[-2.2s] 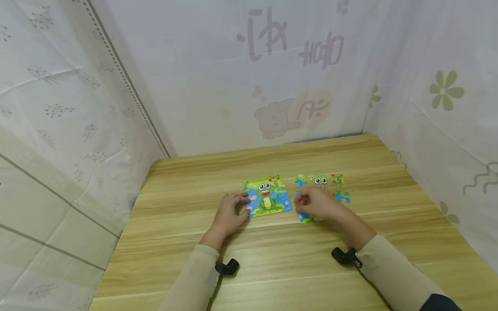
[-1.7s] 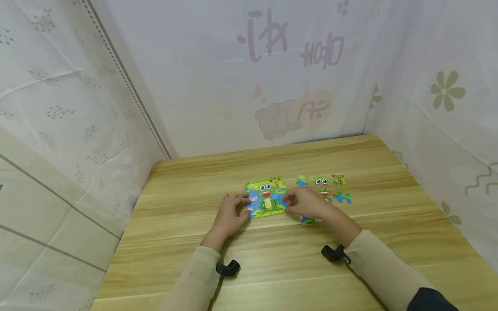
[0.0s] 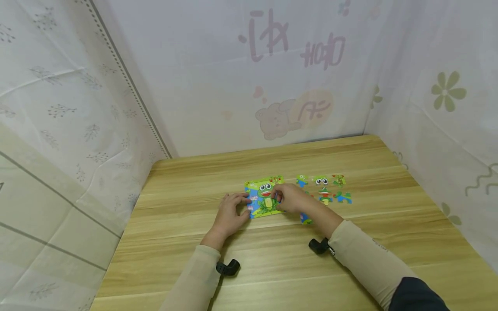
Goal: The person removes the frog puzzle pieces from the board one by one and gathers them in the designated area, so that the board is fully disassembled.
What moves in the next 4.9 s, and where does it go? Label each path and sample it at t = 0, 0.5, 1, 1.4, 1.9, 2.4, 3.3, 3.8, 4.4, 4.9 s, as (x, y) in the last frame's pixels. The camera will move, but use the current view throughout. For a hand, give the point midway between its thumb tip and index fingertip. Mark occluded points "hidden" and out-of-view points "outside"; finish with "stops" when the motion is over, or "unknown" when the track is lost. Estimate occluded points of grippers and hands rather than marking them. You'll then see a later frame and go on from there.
green frog belly puzzle piece: (269, 205) (269, 204) (269, 204) (272, 204) (282, 203) (298, 203) (324, 207) (325, 209) stops
right hand: (269, 206) (270, 205) (271, 204) (273, 205) (284, 204) (300, 204) (327, 210) stops

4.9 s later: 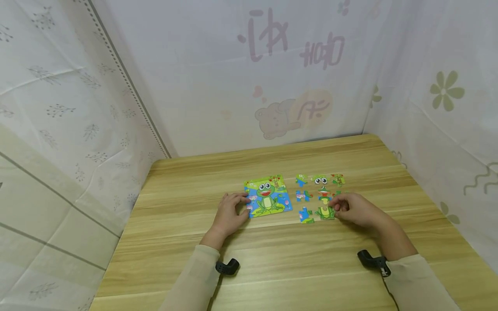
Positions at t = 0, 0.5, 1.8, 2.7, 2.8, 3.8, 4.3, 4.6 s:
right hand: (329, 213) (327, 210) (276, 204) (271, 204) (271, 205) (273, 208) stops

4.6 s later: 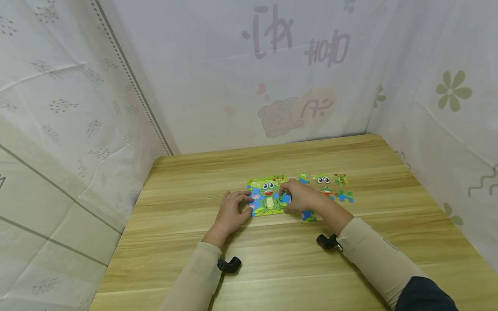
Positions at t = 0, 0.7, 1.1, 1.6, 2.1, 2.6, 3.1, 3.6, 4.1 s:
blue pond corner puzzle piece: (286, 200) (287, 200) (291, 200) (304, 200) (323, 202) (340, 208) (353, 212) stops
right hand: (277, 206) (277, 205) (280, 205) (293, 203) (314, 205) (332, 211) (345, 215) stops

